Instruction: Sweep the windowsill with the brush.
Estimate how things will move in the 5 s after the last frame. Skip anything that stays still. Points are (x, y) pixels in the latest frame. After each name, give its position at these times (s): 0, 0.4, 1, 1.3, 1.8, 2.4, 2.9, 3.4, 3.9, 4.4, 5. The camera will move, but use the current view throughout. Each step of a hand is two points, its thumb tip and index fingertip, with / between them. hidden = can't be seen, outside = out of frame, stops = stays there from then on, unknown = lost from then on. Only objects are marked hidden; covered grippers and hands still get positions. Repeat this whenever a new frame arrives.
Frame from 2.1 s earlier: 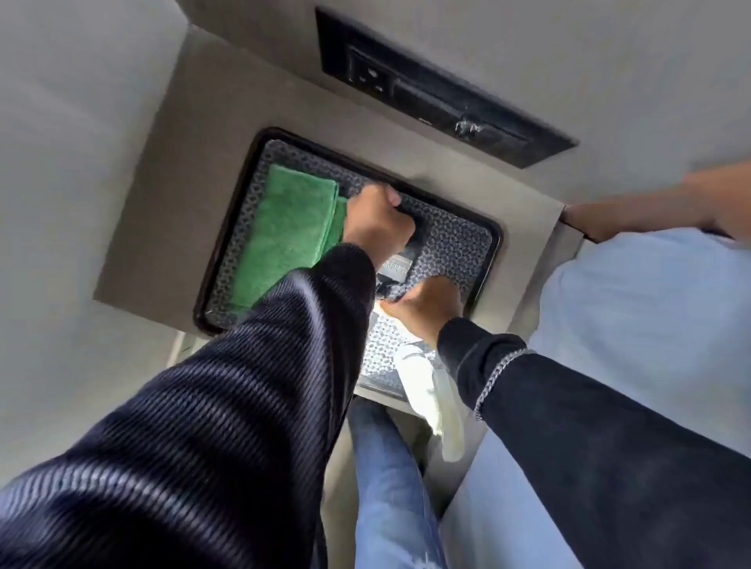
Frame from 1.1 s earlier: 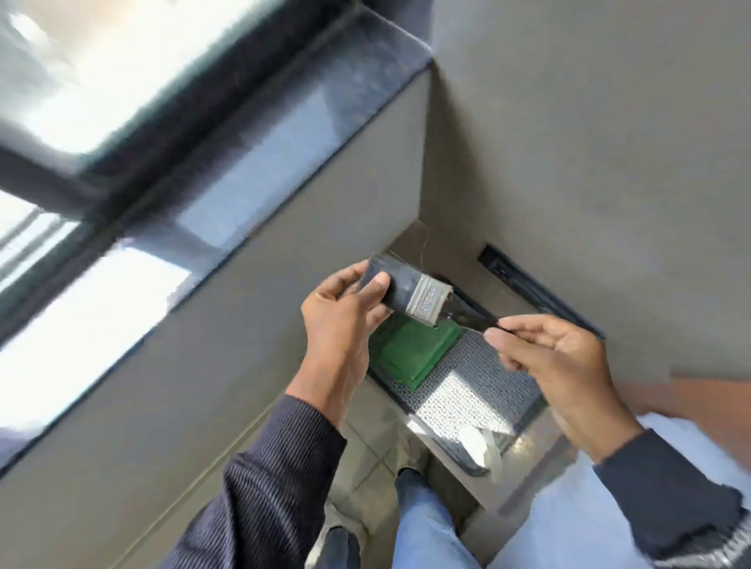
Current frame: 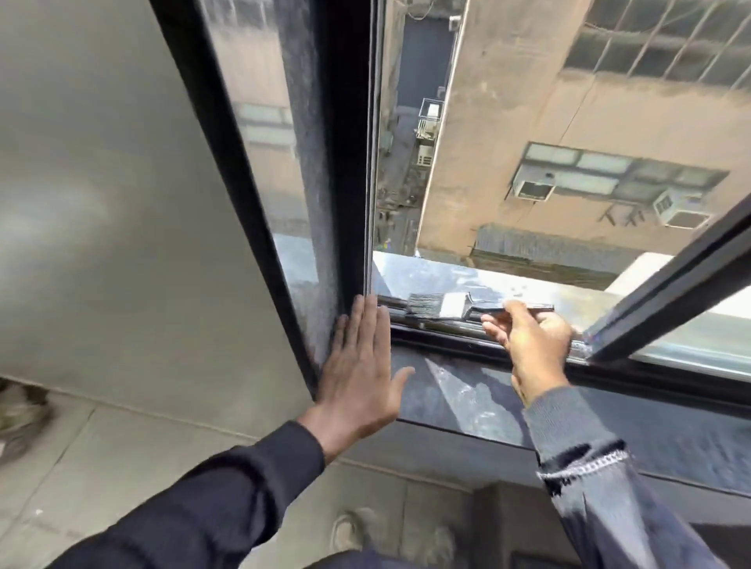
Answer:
black paintbrush with metal band: (462, 307) (468, 310) (451, 308) (590, 292) (418, 291) (576, 309) (426, 303) (542, 324) (516, 342) (749, 455) (731, 446)
left hand: (409, 367)/(378, 306) (412, 397)/(378, 344) (413, 396)/(378, 344) (412, 394)/(378, 344) (412, 395)/(378, 344) (410, 393)/(380, 345) (410, 393)/(380, 343) (410, 394)/(380, 344) (443, 332)/(417, 311) (665, 433)/(681, 431) (686, 431)/(689, 427)
right hand: (503, 302)/(509, 311) (512, 296)/(508, 309) (488, 284)/(486, 291) (619, 252)/(616, 257) (450, 269)/(448, 273) (583, 282)/(587, 282) (462, 296)/(468, 295) (534, 322)/(538, 319) (573, 344)/(580, 348) outside outside

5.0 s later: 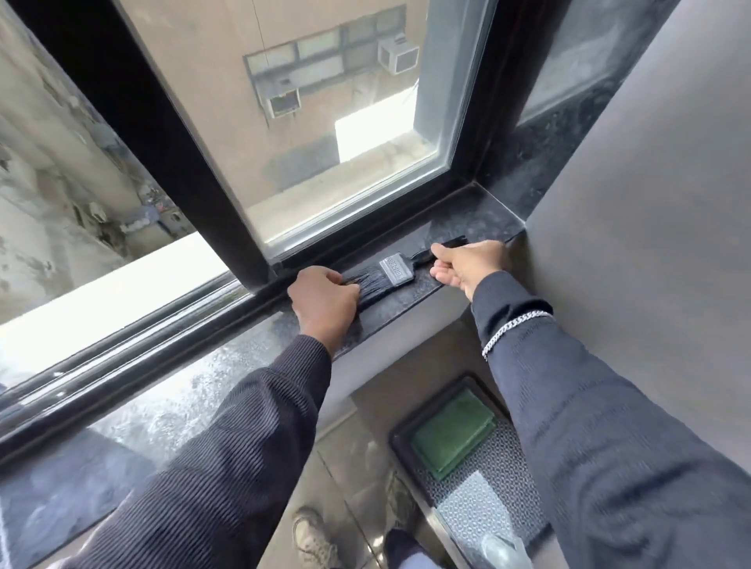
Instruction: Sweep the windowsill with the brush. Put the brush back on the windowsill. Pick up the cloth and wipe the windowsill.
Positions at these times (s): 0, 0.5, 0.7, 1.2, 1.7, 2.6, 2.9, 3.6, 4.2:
black paintbrush with metal band: (401, 267) (267, 350) stops
folded green cloth: (453, 433) (453, 433) (453, 433) (452, 436) (471, 424) (69, 385) (82, 378) (158, 336) (208, 311)
left hand: (357, 288)/(353, 285) (441, 398)/(448, 388) (434, 426)/(434, 414) (426, 440)/(432, 440) (449, 444)/(453, 438) (108, 401)/(81, 401) (96, 440)/(77, 431) (44, 486)/(11, 478) (38, 485)/(1, 483)
right hand: (430, 244)/(438, 255) (483, 392)/(489, 400) (479, 429)/(486, 434) (466, 432)/(480, 433) (493, 412)/(506, 406) (4, 374)/outside (11, 374)/outside (104, 398)/(59, 386) (164, 362)/(121, 343)

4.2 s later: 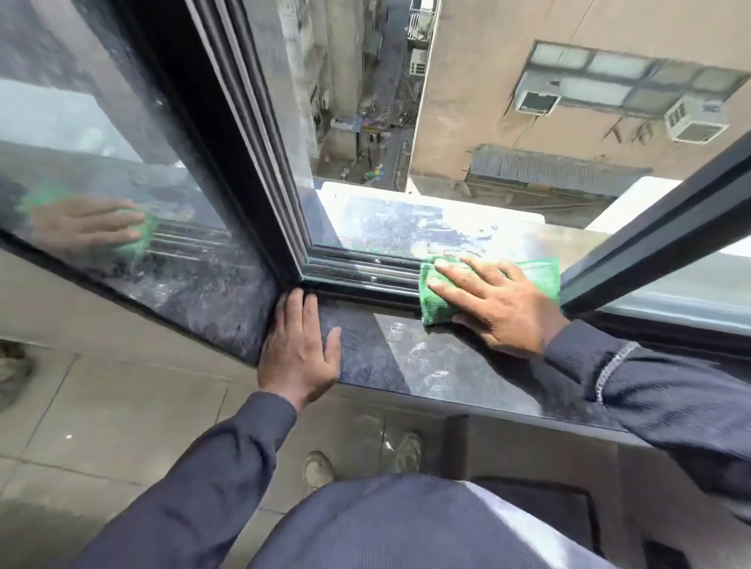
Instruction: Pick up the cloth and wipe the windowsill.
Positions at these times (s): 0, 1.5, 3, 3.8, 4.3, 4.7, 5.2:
folded green cloth: (488, 292) (471, 377) (371, 356) (358, 358) (320, 364) (349, 347) (514, 391)
left hand: (333, 330)/(306, 305) (341, 335)/(314, 300) (404, 385)/(376, 330) (385, 360)/(351, 312) (295, 318)/(279, 288) (320, 331)/(297, 291) (340, 343)/(310, 299)
right hand: (453, 314)/(435, 276) (430, 347)/(464, 324) (484, 376)/(500, 338) (473, 370)/(502, 336) (322, 366)/(316, 319) (333, 380)/(342, 335) (502, 375)/(525, 344)

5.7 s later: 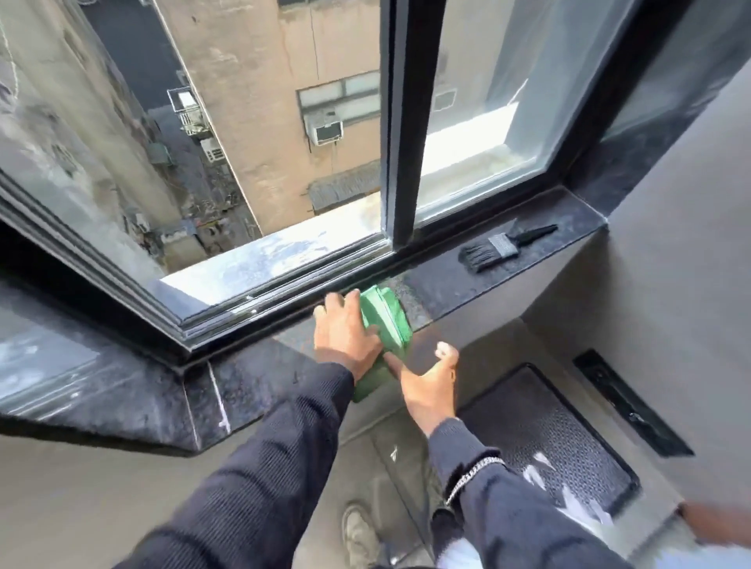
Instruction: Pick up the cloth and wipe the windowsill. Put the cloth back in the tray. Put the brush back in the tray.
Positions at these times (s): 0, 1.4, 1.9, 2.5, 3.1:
black paintbrush with metal band: (507, 244) (507, 244) (507, 244) (528, 258) (571, 450)
folded green cloth: (380, 334) (526, 424) stops
left hand: (372, 324)/(354, 292) (506, 444)/(501, 436) (567, 324)/(572, 314) (498, 265)/(504, 264) (546, 461)/(550, 459)
right hand: (384, 360)/(432, 346) (542, 404)/(533, 386) (586, 261)/(584, 258) (562, 245)/(557, 244) (598, 436)/(589, 432)

